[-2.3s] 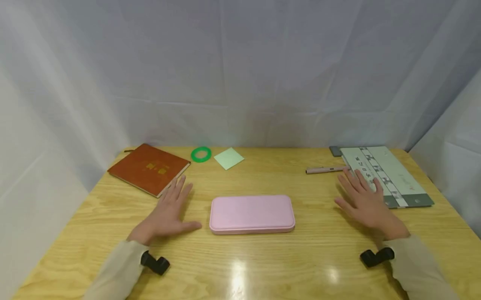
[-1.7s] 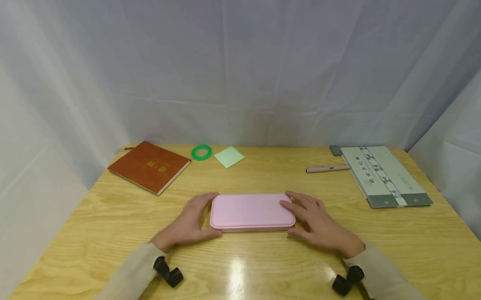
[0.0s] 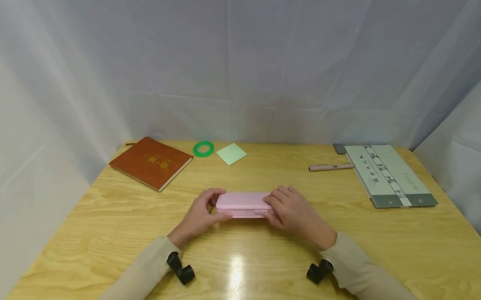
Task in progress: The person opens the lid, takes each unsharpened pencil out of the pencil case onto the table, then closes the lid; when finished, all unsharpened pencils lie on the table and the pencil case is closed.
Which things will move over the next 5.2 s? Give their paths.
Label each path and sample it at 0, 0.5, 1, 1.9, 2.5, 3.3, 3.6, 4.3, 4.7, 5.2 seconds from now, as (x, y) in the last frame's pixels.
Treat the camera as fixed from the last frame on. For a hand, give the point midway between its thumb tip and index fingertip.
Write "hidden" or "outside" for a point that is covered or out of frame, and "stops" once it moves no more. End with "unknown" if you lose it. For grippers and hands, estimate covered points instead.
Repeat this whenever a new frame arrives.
pink pencil case: (250, 205) (250, 206) (259, 211) (261, 204) stops
black striped pencil: hidden hidden hidden hidden (257, 207) (263, 207) (313, 207) (336, 211) stops
right hand: (256, 204) (256, 205) (259, 185) (266, 175) (262, 206) (278, 203) (318, 205) (314, 203) (271, 204) (260, 203)

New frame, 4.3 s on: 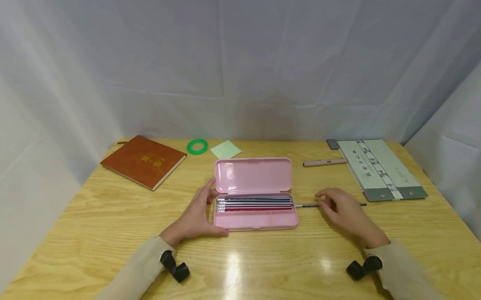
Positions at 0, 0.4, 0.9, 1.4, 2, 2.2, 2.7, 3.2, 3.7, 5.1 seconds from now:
navy striped pencil: hidden hidden (249, 203) (256, 199) (333, 214) (332, 214) (331, 209) stops
navy striped pencil: hidden hidden hidden hidden hidden hidden hidden hidden (253, 202) (337, 217)
right hand: (308, 199) (266, 201) (255, 200) (266, 198) (331, 212) (329, 211) (318, 205) (285, 198) (259, 200) (341, 216)

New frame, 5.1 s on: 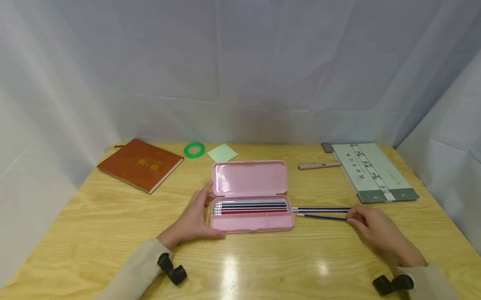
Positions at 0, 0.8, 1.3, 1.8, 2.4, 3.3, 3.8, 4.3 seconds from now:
teal striped pencil: (251, 204) (251, 204) (251, 204) (250, 204) (261, 204) (327, 218) (325, 215) (321, 213)
right hand: (335, 217) (313, 207) (268, 201) (256, 203) (270, 202) (333, 219) (319, 210) (288, 199)

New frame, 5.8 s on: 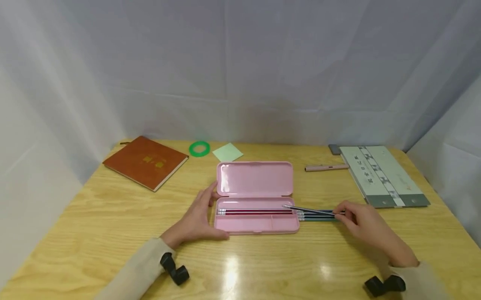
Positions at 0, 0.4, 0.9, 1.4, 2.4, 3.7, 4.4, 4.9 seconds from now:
dark striped pencil: (319, 212) (336, 229) (337, 225) (317, 223) (342, 218) stops
red striped pencil: (255, 210) (255, 210) (255, 210) (255, 210) (259, 203) (337, 225) (344, 219) (344, 219)
right hand: (323, 213) (341, 228) (330, 217) (301, 211) (263, 203) (327, 220) (276, 206) (258, 207)

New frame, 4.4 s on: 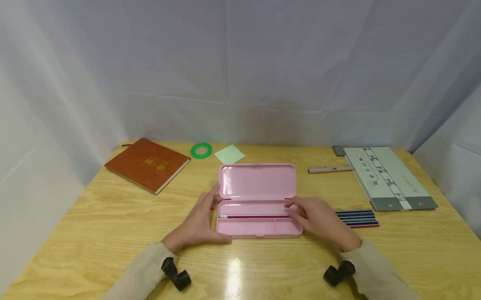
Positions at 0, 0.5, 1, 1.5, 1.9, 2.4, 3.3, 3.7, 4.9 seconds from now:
red striped pencil: (258, 217) (257, 213) (281, 208) (344, 236) (342, 234) (366, 230) (341, 233) stops
red striped pencil: hidden hidden hidden (257, 217) (257, 217) (257, 217) (256, 218) (260, 214) (342, 238)
right hand: (279, 209) (260, 209) (288, 208) (344, 232) (344, 232) (301, 219) (265, 216) (267, 214) (343, 235)

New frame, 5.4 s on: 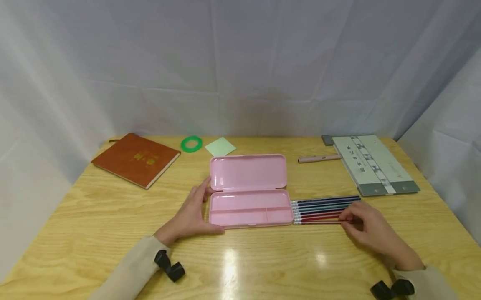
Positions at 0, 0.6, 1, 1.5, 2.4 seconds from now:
pink pencil case: (250, 197) (250, 197) (250, 197) (250, 197) (250, 208)
red striped pencil: (331, 223) (331, 223) (330, 222) (321, 224) (321, 224)
right hand: (332, 221) (331, 216) (327, 215) (281, 166) (273, 208)

